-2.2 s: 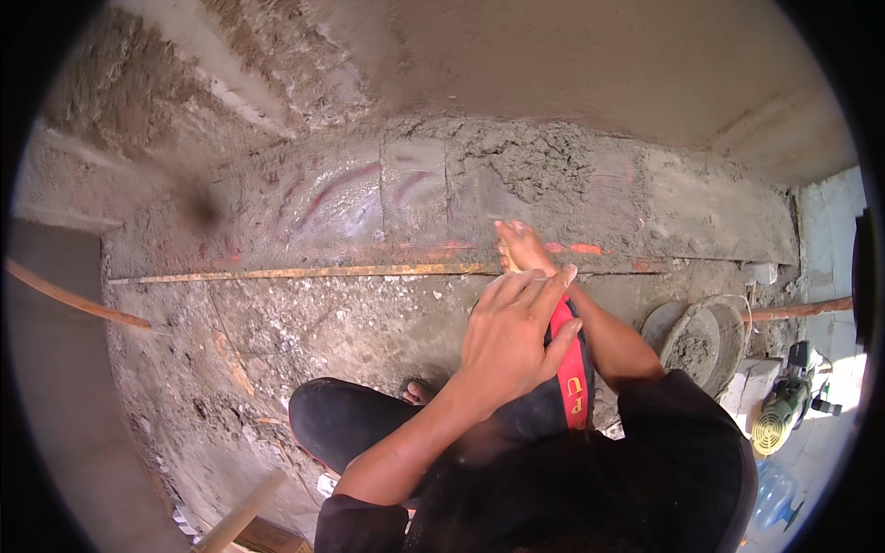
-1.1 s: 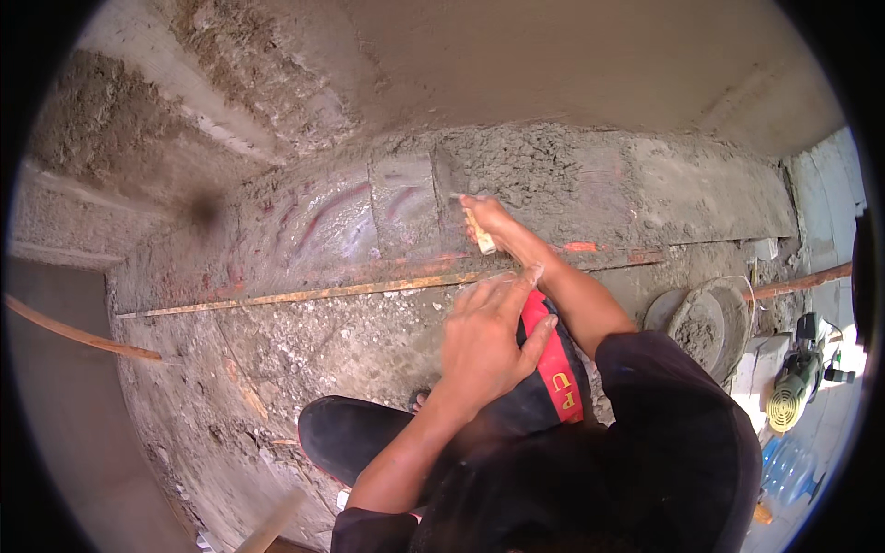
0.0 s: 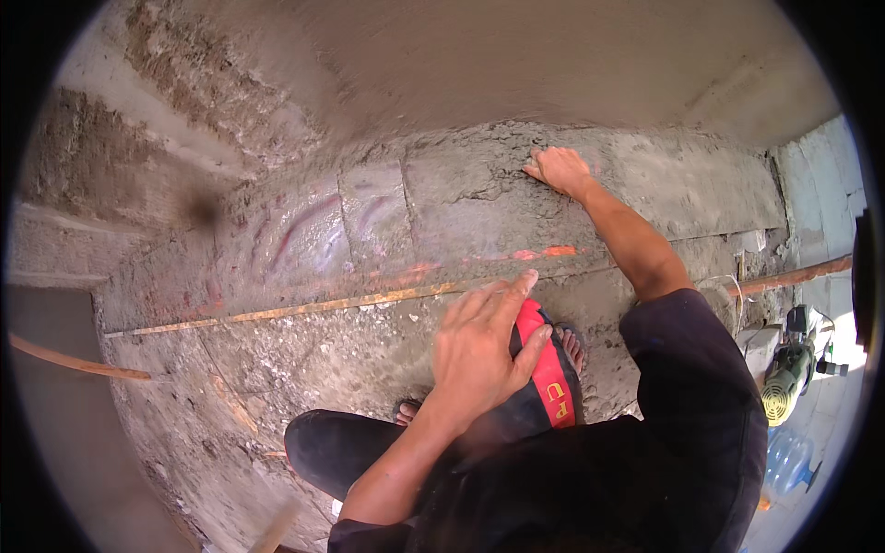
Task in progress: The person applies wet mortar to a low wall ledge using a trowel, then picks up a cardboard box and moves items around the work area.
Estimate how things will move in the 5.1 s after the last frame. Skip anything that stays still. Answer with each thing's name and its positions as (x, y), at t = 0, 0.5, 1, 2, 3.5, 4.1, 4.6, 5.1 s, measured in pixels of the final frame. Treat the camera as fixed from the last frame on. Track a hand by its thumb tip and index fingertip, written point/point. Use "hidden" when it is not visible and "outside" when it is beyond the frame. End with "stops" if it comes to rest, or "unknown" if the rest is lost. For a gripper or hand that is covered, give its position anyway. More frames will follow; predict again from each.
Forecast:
steel trowel with wooden handle: (517, 166) (616, 189) (701, 353) (544, 156) (605, 186) (523, 169) (573, 161) (585, 176)
left hand: (542, 328)/(528, 275) (563, 337)/(557, 279) (569, 351)/(573, 293) (593, 336)/(591, 278) (578, 346)/(577, 291) (568, 340)/(564, 285) (556, 332)/(548, 275) (561, 318)/(552, 261)
right hand: (527, 171)/(541, 162) (633, 221)/(652, 220) (706, 367)/(689, 384) (556, 158)/(569, 149) (579, 207)/(584, 211) (521, 202)/(530, 200) (570, 213)/(578, 206) (602, 197)/(613, 192)

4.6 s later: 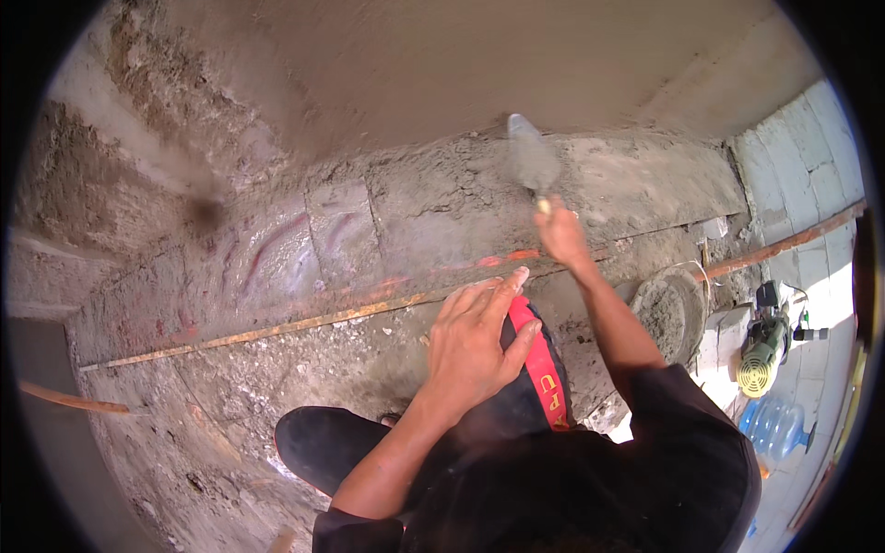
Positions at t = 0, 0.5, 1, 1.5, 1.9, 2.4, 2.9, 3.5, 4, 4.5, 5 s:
steel trowel with wooden handle: (534, 166) (545, 177) (510, 236) (484, 160) (487, 192) (543, 243) (653, 318) (449, 199) (450, 178) (444, 173) (497, 160)
left hand: (531, 326)/(519, 272) (535, 312)/(521, 259) (535, 320)/(524, 267) (536, 322)/(524, 267) (552, 324)/(545, 269) (541, 333)/(534, 278) (561, 350)/(555, 294) (570, 332)/(559, 277) (561, 332)/(540, 279) (553, 335)/(533, 284) (562, 340)/(550, 285)
right hand: (534, 216)/(542, 209) (564, 199)/(574, 193) (545, 235)/(557, 224) (494, 161)/(511, 155) (507, 184)/(523, 177) (576, 269)/(588, 270) (655, 335)/(639, 362) (466, 194)/(483, 185) (472, 165)/(482, 152) (469, 161)/(482, 151) (536, 181)/(556, 178)

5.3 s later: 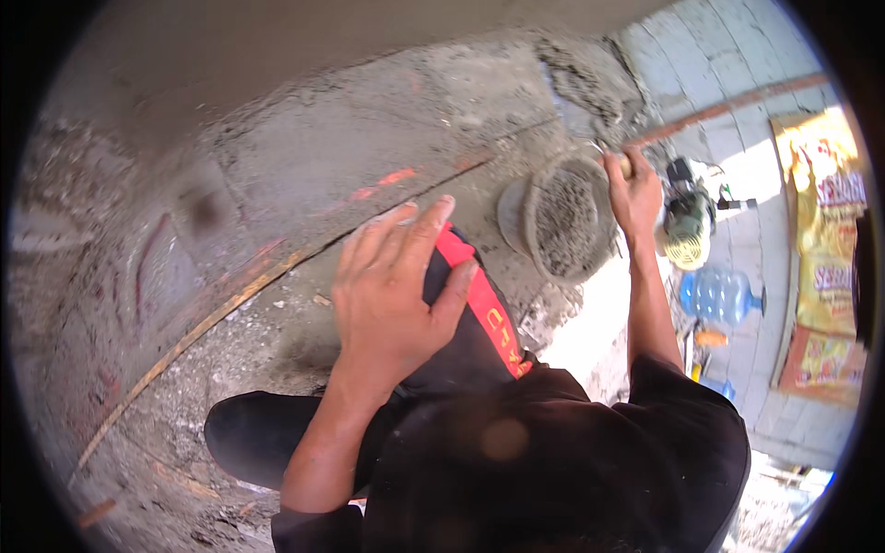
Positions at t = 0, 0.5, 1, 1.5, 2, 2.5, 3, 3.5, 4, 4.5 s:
steel trowel with wooden handle: (588, 104) (642, 220) (573, 233) (591, 235) (591, 235) (565, 251) (376, 482) (348, 457) (368, 458) (368, 458)
grey mortar bucket: (559, 217) (559, 217) (559, 217) (559, 217) (559, 217) (550, 215) (329, 397) (337, 453) (343, 481) (343, 481)
left hand: (463, 265)/(445, 201) (478, 266)/(469, 206) (512, 253)/(504, 200) (594, 323)/(576, 294) (441, 529)/(337, 498) (472, 536)/outside (544, 518)/outside (554, 515)/(534, 539) (559, 508)/(536, 538) (575, 502)/(582, 508)
right hand: (605, 156)/(619, 153) (659, 264)/(667, 259) (575, 252)/(578, 249) (606, 173)/(607, 145) (603, 244)/(608, 256) (607, 211)/(624, 232) (426, 500)/(482, 428) (390, 477)/(374, 448) (329, 506)/(316, 489) (402, 407)/(390, 392)

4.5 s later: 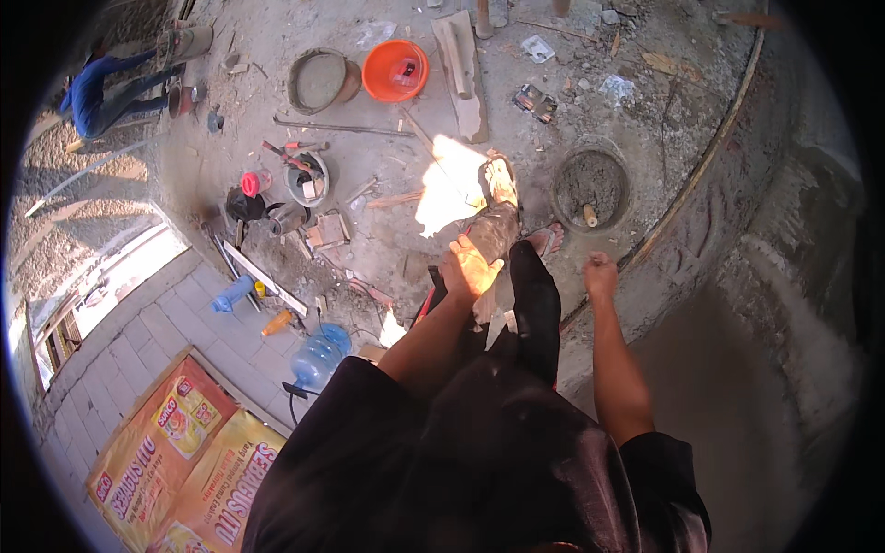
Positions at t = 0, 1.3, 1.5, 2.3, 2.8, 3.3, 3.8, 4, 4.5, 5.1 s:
orange plastic bucket: (396, 71) (403, 66) (406, 74) (374, 31) outside outside (142, 9) (131, 16) (143, 60) (169, 73)
clear plastic cup with red label: (405, 71) (405, 71) (406, 75) (396, 39) outside outside (167, 7) (154, 16) (134, 46) (150, 43)
left hand: (499, 264)/(459, 240) (353, 211)/(343, 198) (359, 212)/(351, 202) (314, 190)/(326, 202) outside (171, 0)/outside (142, 29)/(151, 24) (132, 34)/(140, 29) (149, 62)/(154, 59) (174, 68)/(180, 66)
right hand: (588, 258)/(591, 256) (405, 90)/(414, 81) (417, 110)/(430, 102) outside unknown

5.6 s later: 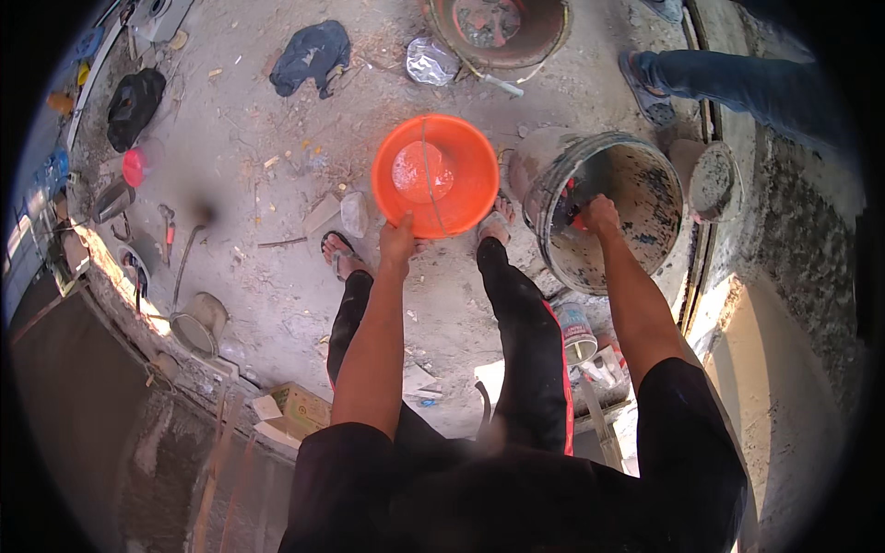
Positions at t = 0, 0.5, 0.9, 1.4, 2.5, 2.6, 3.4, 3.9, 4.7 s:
orange plastic bucket: (434, 176) (423, 200) stops
clear plastic cup with red label: (575, 210) (624, 204) (629, 229) (148, 351) (128, 419) (127, 420) (137, 420) (137, 425) (150, 432)
left hand: (407, 210)/(409, 214) (401, 302)/(369, 292) (393, 420)/(375, 405) (300, 442)/(311, 427) (262, 460)/(267, 453) (260, 466)/(266, 459) (202, 438)/(207, 432) (197, 446)/(198, 443) (152, 438)/(156, 427)
right hand: (581, 201)/(591, 200) (617, 219)/(619, 215) (623, 263)/(635, 242) (144, 367)/(148, 341) (125, 422)/(123, 416) (126, 423)/(125, 418) (136, 420)/(136, 417) (139, 427)/(139, 424) (150, 439)/(149, 436)

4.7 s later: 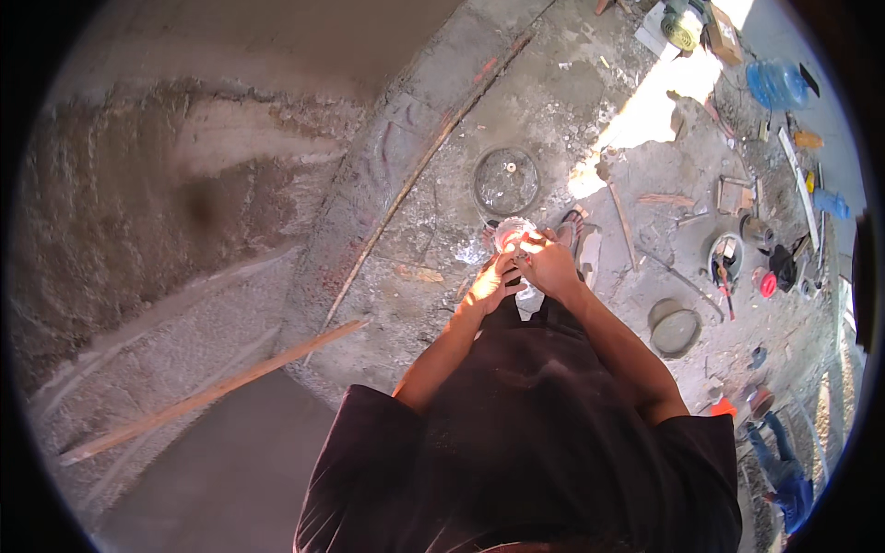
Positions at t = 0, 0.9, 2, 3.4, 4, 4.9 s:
clear plastic cup with red label: (514, 239) (505, 230) (533, 216) (655, 167) (588, 256) (704, 256)
wooden plastering float: (589, 256) (583, 276) (679, 204) hidden hidden hidden
left hand: (504, 251)/(517, 248) (504, 231)/(501, 227) (540, 223)/(531, 213) (663, 171)/(636, 169) (596, 263)/(580, 265) (715, 270)/(704, 250)
right hand: (521, 258)/(518, 245) (588, 282)/(599, 282) (685, 201)/(694, 207) (678, 161)/(657, 138) (593, 131)/(593, 133) (504, 133)/(502, 123)

